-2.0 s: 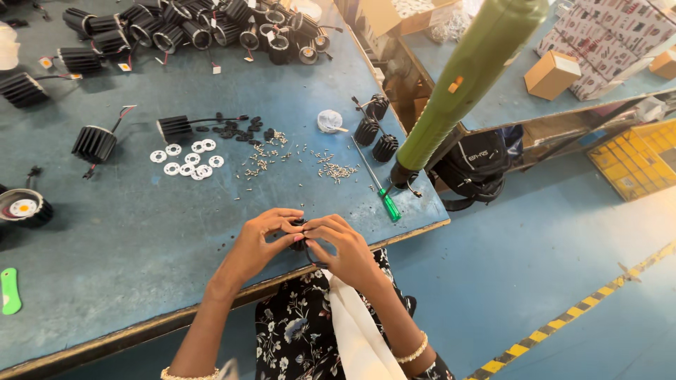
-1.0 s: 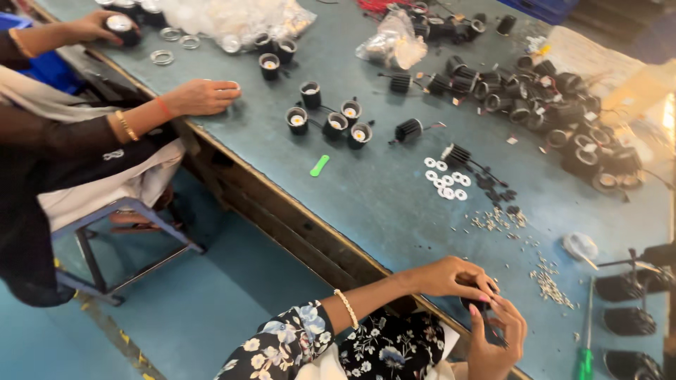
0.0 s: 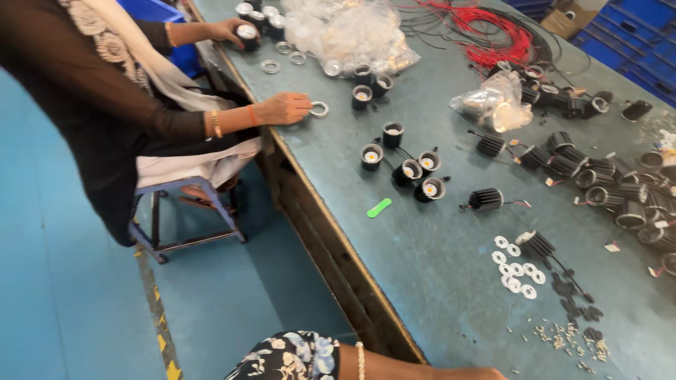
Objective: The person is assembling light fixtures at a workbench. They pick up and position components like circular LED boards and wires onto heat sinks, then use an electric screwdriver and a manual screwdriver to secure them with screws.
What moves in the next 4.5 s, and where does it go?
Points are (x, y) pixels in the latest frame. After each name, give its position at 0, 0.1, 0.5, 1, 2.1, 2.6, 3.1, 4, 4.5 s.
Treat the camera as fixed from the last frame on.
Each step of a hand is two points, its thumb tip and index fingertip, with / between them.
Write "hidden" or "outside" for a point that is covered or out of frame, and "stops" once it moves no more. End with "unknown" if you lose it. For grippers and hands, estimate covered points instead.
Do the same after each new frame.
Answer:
right hand: (474, 349)/(487, 342) (481, 366)/(498, 362) outside outside outside outside outside outside outside

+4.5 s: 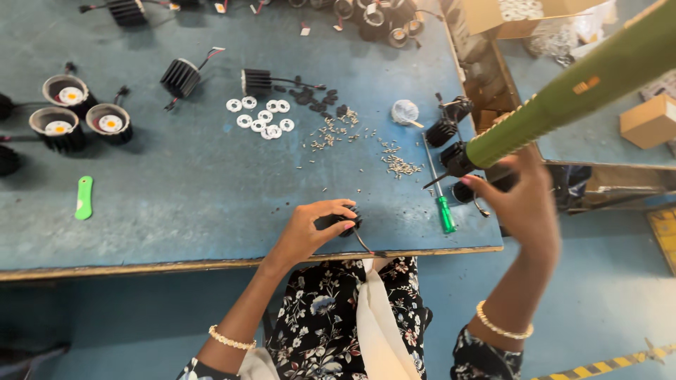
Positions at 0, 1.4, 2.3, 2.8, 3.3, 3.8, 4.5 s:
olive green electric screwdriver: (576, 93) (504, 203) (493, 167) (511, 133) (523, 124) (534, 151) (541, 153)
left hand: (348, 225)/(351, 215) (353, 223)/(355, 214) (355, 232)/(356, 219) (356, 234)/(356, 218) (349, 224)/(354, 210) (352, 188)/(352, 185) (366, 165)/(364, 164)
right hand: (456, 179)/(494, 127) (544, 231)/(488, 188) (529, 197)/(453, 162) (556, 165)/(466, 152) (563, 153)/(483, 142) (580, 173)/(503, 161) (561, 176)/(498, 154)

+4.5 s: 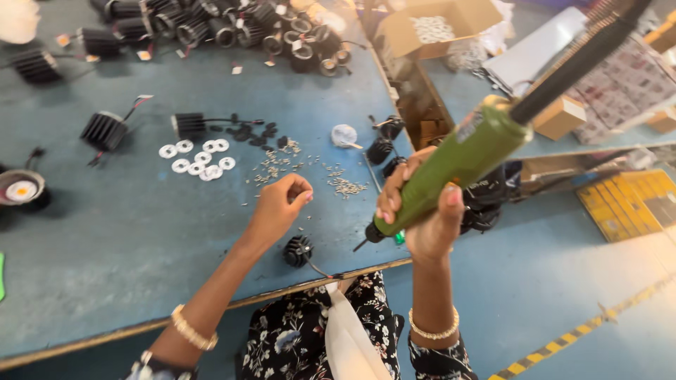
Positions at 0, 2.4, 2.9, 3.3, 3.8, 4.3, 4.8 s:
black finned heat sink with wire: (298, 250) (298, 250) (309, 241) (294, 257) (269, 248) (273, 243) (277, 243)
olive green electric screwdriver: (449, 169) hidden hidden hidden (443, 161) (424, 201) (401, 214)
left hand: (309, 195)/(307, 194) (320, 226)/(320, 208) (316, 257)/(319, 213) (314, 273)/(307, 228) (286, 262)/(276, 234) (280, 254)/(281, 239) (282, 254)/(283, 243)

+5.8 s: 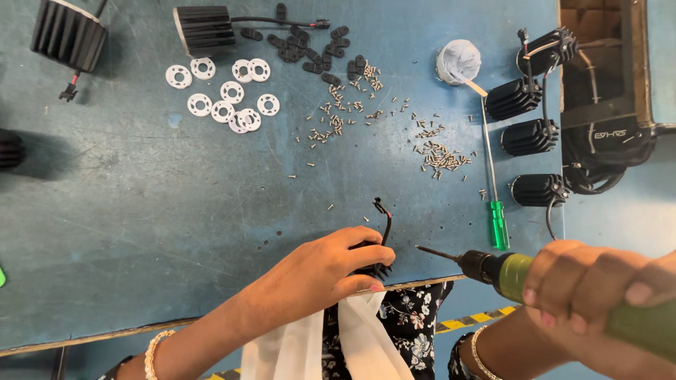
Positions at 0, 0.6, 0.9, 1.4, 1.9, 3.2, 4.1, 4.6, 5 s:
black finned heat sink with wire: (371, 263) (371, 273) (367, 272) (368, 278) (369, 273) (362, 274) (369, 272) (369, 279) (371, 285)
olive green electric screwdriver: (602, 301) (616, 307) (618, 299) (604, 297) (595, 288) (635, 379) outside hidden hidden
left hand: (381, 293)/(384, 265) (385, 308)/(385, 272) (383, 313)/(379, 268) (383, 308)/(380, 270) (385, 301)/(382, 261) (384, 306)/(379, 264) (380, 299)/(373, 266) (381, 305)/(370, 275) (382, 312)/(370, 278)
right hand: (675, 373)/(634, 295) outside/(634, 292) outside/(650, 286) outside/(656, 297) outside/(641, 284) outside/(622, 344) outside/(550, 344) unknown

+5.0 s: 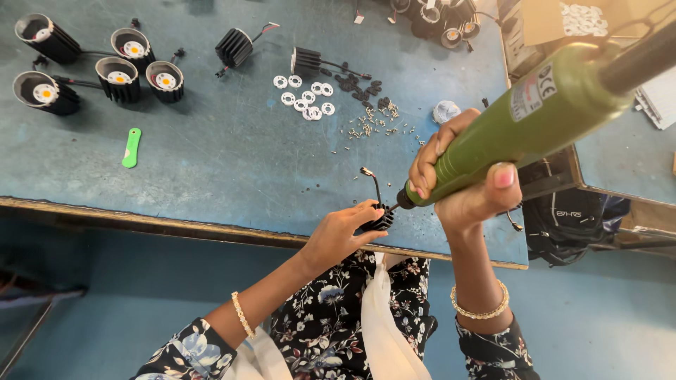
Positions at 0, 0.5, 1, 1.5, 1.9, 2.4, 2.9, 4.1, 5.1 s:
olive green electric screwdriver: (507, 129) (505, 139) (513, 145) (602, 137) (632, 102) (656, 96) stops
manual screwdriver with green handle: (446, 150) (446, 150) (446, 150) (446, 150) (446, 150) (463, 205) (667, 248) (479, 222) (471, 198)
left hand: (383, 236)/(377, 212) (383, 238)/(375, 214) (383, 238)/(374, 210) (384, 239)/(375, 209) (382, 238)/(364, 190) (385, 233)/(360, 176) (365, 243)/(350, 165) (389, 236)/(384, 217) (391, 235)/(391, 203)
right hand: (506, 166)/(447, 154) (505, 170)/(445, 150) (515, 174)/(450, 149) (616, 160)/(515, 144) (637, 133)/(551, 121) (465, 231)/(473, 231) outside (538, 215)/(547, 203) (489, 182)/(514, 180)

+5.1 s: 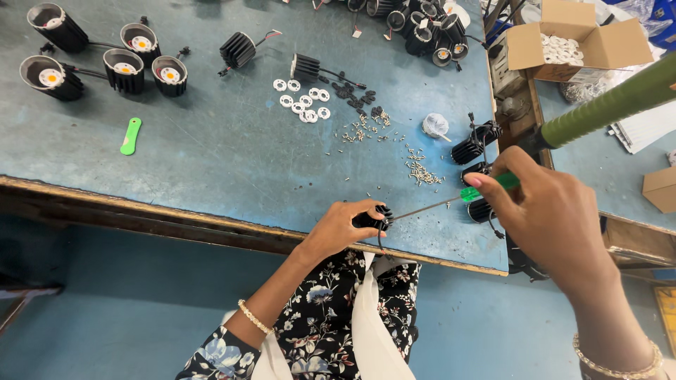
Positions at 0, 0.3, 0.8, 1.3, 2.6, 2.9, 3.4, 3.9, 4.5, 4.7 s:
manual screwdriver with green handle: (459, 196) (451, 200) (451, 202) (452, 204) (444, 202) (443, 190) (437, 187) (444, 192) (453, 199) (527, 220)
left hand: (383, 236)/(383, 205) (382, 236)/(383, 205) (381, 235)/(382, 204) (381, 235)/(382, 205) (381, 233)/(380, 207) (382, 234)/(381, 206) (382, 234)/(381, 206) (382, 234)/(382, 205) (381, 234)/(375, 216) (380, 235)/(373, 217)
right hand: (476, 180)/(499, 181) (466, 191)/(472, 183) (527, 166)/(512, 203) (538, 166)/(498, 186) (533, 159)/(499, 193) (516, 148)/(490, 187) (504, 125)/(487, 163) (525, 141)/(504, 172) (538, 160)/(523, 188) outside/(614, 241)

